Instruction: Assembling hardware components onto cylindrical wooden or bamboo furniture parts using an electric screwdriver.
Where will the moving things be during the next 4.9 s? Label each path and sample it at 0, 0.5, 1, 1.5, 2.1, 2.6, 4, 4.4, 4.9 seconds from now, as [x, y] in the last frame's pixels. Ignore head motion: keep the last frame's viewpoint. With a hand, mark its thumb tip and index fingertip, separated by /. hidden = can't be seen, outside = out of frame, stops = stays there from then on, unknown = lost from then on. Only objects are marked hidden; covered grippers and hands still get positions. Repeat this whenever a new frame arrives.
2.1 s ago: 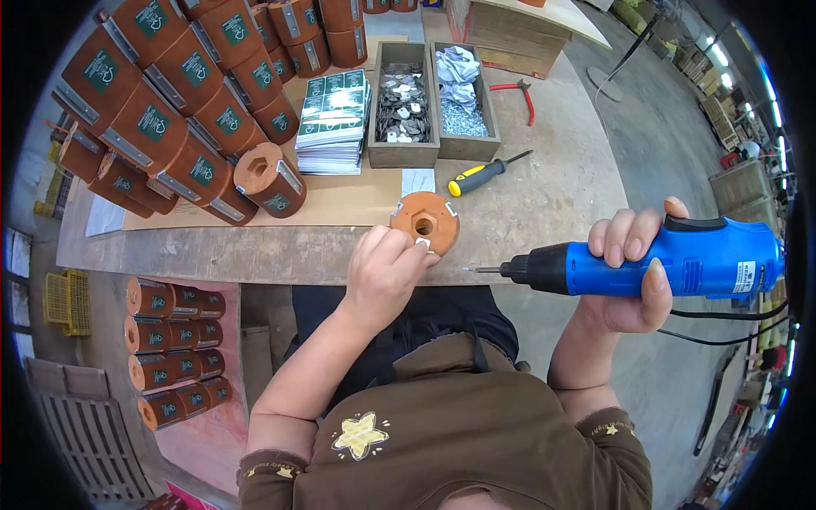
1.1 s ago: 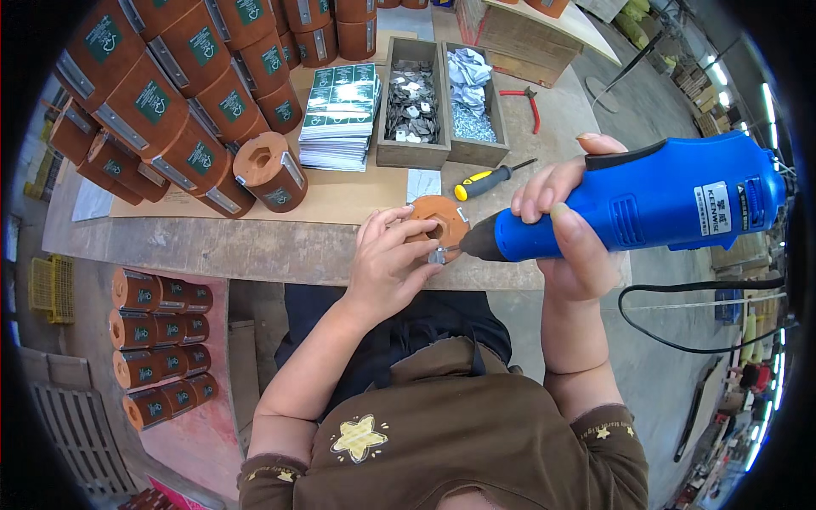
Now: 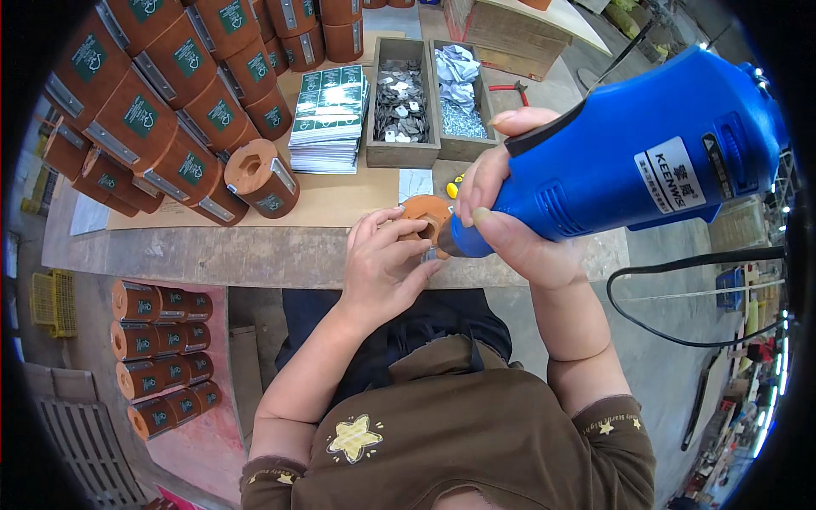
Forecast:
blue electric screwdriver: [612, 166] [613, 162] [599, 150] [579, 141] [569, 141] [612, 183] [651, 237] [664, 256] [655, 233]
left hand: [427, 264]/[424, 249] [429, 255]/[426, 249] [431, 265]/[424, 248] [437, 264]/[425, 248] [434, 263]/[426, 245] [428, 262]/[424, 244] [475, 262]/[473, 257] [456, 130]/[456, 127] [468, 122]/[469, 122]
right hand: [467, 219]/[499, 111] [462, 206]/[497, 123] [463, 204]/[492, 123] [455, 202]/[478, 128] [444, 208]/[462, 133] [595, 184]/[587, 127] [662, 244]/[665, 184] [670, 257]/[677, 210] [664, 234]/[668, 193]

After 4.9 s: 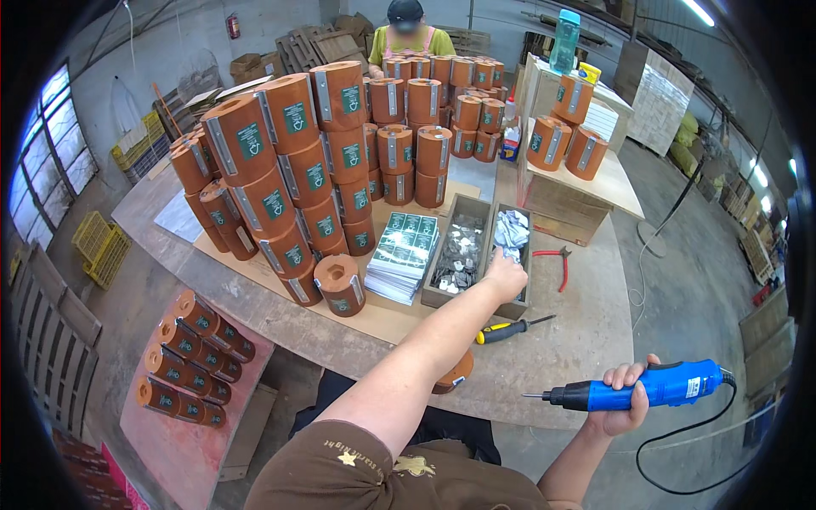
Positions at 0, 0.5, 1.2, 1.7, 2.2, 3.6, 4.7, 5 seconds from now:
blue electric screwdriver: [634, 388] [647, 418] [599, 450] [591, 456] [594, 436] [624, 402] [602, 420] [598, 420]
small silver screw: hidden hidden [461, 424] [467, 432] [470, 418] [503, 384] [482, 402] [475, 403]
left hand: [511, 284]/[513, 283] [517, 380]/[513, 372] [459, 428]/[455, 420] [462, 432]/[460, 429] [465, 425]/[465, 411] [455, 268]/[454, 262] [442, 377]/[443, 371] [438, 387]/[445, 368]
right hand: [640, 388]/[655, 352] [665, 420]/[685, 374] [602, 469]/[646, 397] [575, 484]/[630, 415] [568, 453]/[612, 388] [624, 410]/[654, 361] [618, 432]/[649, 369] [610, 431]/[643, 368]

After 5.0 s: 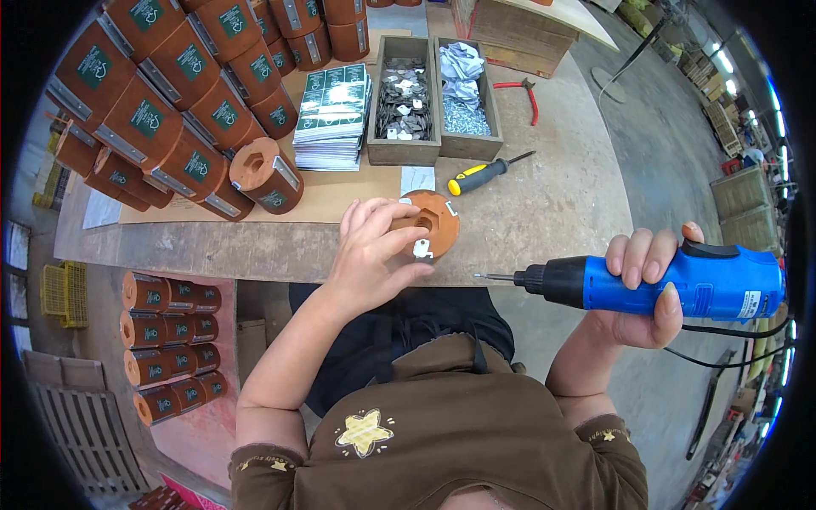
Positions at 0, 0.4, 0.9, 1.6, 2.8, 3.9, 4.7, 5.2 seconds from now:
blue electric screwdriver: [653, 282] [632, 245] [613, 212] [606, 191] [580, 150] [599, 202] [680, 264] [688, 261]
small silver screw: [481, 275] [439, 257] [415, 242] hidden hidden hidden hidden hidden
right hand: [672, 297]/[695, 211] [619, 257]/[647, 159] [543, 220]/[586, 125] [489, 219]/[531, 109] [438, 204]/[470, 127] [610, 189]/[605, 160] [654, 273]/[663, 223] [674, 273]/[679, 229]

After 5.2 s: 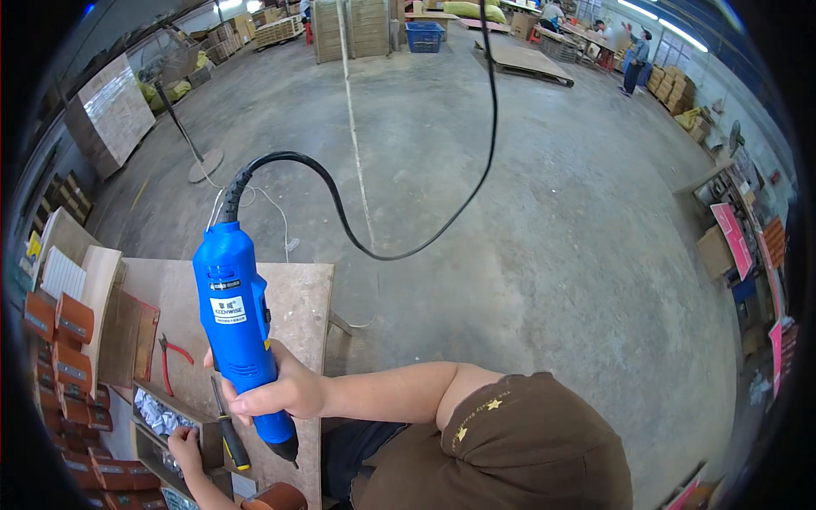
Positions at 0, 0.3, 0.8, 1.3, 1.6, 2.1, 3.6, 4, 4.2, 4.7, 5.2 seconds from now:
blue electric screwdriver: [242, 338] [248, 338] [261, 347] [280, 368] [283, 378] [281, 381] [257, 501] [254, 469] [257, 462] [251, 458] [239, 447]
small metal plate: outside outside outside outside outside outside outside outside [256, 501] stops
small silver screw: hidden hidden hidden [276, 491] [274, 495] [283, 495] outside outside outside outside outside
left hand: [193, 431]/[192, 433] [182, 435]/[177, 427] [273, 481]/[255, 478] [274, 492]/[264, 482] [273, 496]/[263, 487] [285, 500]/[279, 491] [320, 503]/[284, 504] [297, 497]/[272, 509] [304, 509]/outside outside outside
right hand: [241, 408]/[209, 363] [248, 414]/[209, 361] [242, 426]/[205, 353] [262, 472]/[207, 388] [267, 483]/[208, 401] [269, 486]/[208, 404] outside/[193, 462] [260, 478]/[184, 419] [263, 471]/[189, 413] [256, 468]/[188, 411] [242, 455]/[184, 401]

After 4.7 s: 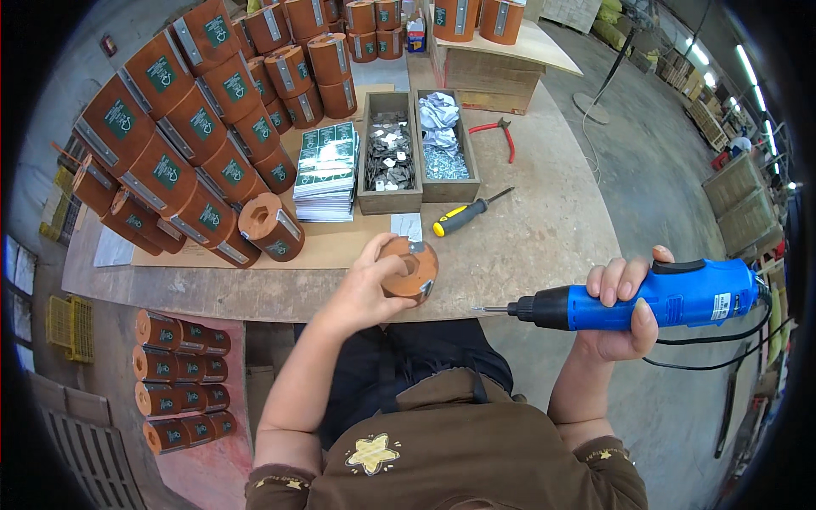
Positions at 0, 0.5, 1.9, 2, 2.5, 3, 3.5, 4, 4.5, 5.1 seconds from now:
blue electric screwdriver: [637, 298] [624, 278] [633, 284] [632, 287] [618, 292] [582, 246] [559, 208] [549, 191] [488, 146] [494, 148]
small silver screw: [477, 309] [471, 296] [484, 294] [481, 297] [453, 312] [416, 293] [407, 283] hidden hidden hidden
left hand: [412, 298]/[403, 268] [402, 307]/[399, 280] [398, 185]/[393, 183] [405, 220]/[401, 217] [416, 292]/[409, 281] [422, 299]/[413, 282] stops
right hand: [645, 308]/[664, 237] [633, 287]/[647, 222] [646, 293]/[661, 227] [645, 295]/[661, 228] [626, 303]/[642, 224] [549, 259]/[570, 178] [476, 237]/[505, 161] [447, 238]/[471, 158] [396, 238]/[407, 158] [399, 235]/[409, 162]

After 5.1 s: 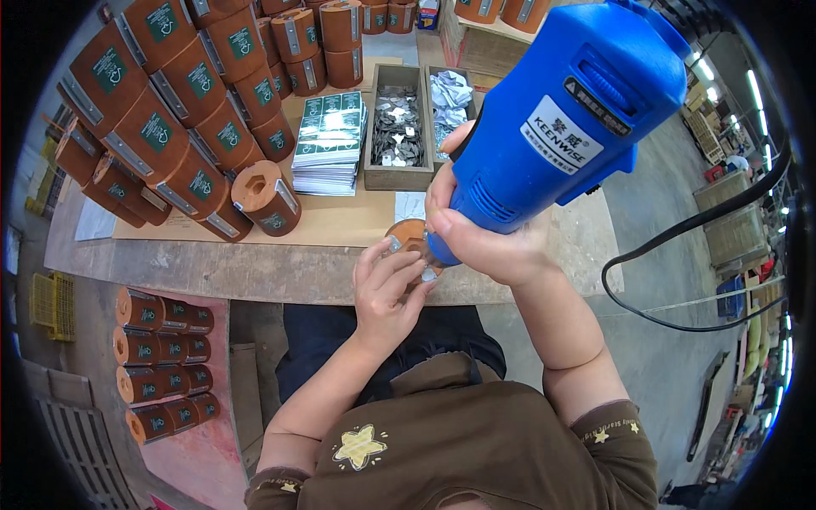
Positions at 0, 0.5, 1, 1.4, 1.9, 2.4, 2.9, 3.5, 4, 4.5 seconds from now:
blue electric screwdriver: [546, 134] [524, 139] [554, 124] [584, 118] [605, 191] [565, 210] [542, 206] stops
brown wooden cylinder: [412, 247] [408, 247] [468, 293] [467, 300] [429, 254] [432, 260] [435, 257] [431, 252] stops
yellow and black manual screwdriver: [476, 198] [476, 198] [476, 198] [476, 198] [476, 198] [476, 198] [476, 198] [476, 198] [474, 199] [571, 201]
small metal plate: hidden hidden [494, 298] [491, 307] [447, 238] [445, 241] [437, 235] [448, 240] stops
small metal plate: [394, 242] [393, 242] [463, 274] [462, 276] [406, 248] [411, 258] [418, 269] hidden hidden hidden
small metal plate: [428, 274] [429, 275] [460, 311] [455, 319] [438, 275] [445, 279] [458, 268] [429, 272] stops
left hand: [426, 283]/[420, 267] [426, 284]/[420, 268] [434, 310]/[415, 269] [466, 334]/[449, 260] [446, 289]/[404, 250] [433, 296]/[408, 252] [443, 295]/[415, 268] [427, 289]/[427, 265] [431, 282]/[428, 262] [431, 280]/[428, 261]
right hand: [432, 216]/[448, 136] [420, 225]/[429, 152] [453, 206]/[452, 150] [558, 136]/[545, 79] [611, 183]/[608, 158] [553, 200]/[560, 201] [536, 204]/[561, 190] [539, 205]/[557, 191] [475, 206]/[462, 190] [606, 186]/[606, 161]

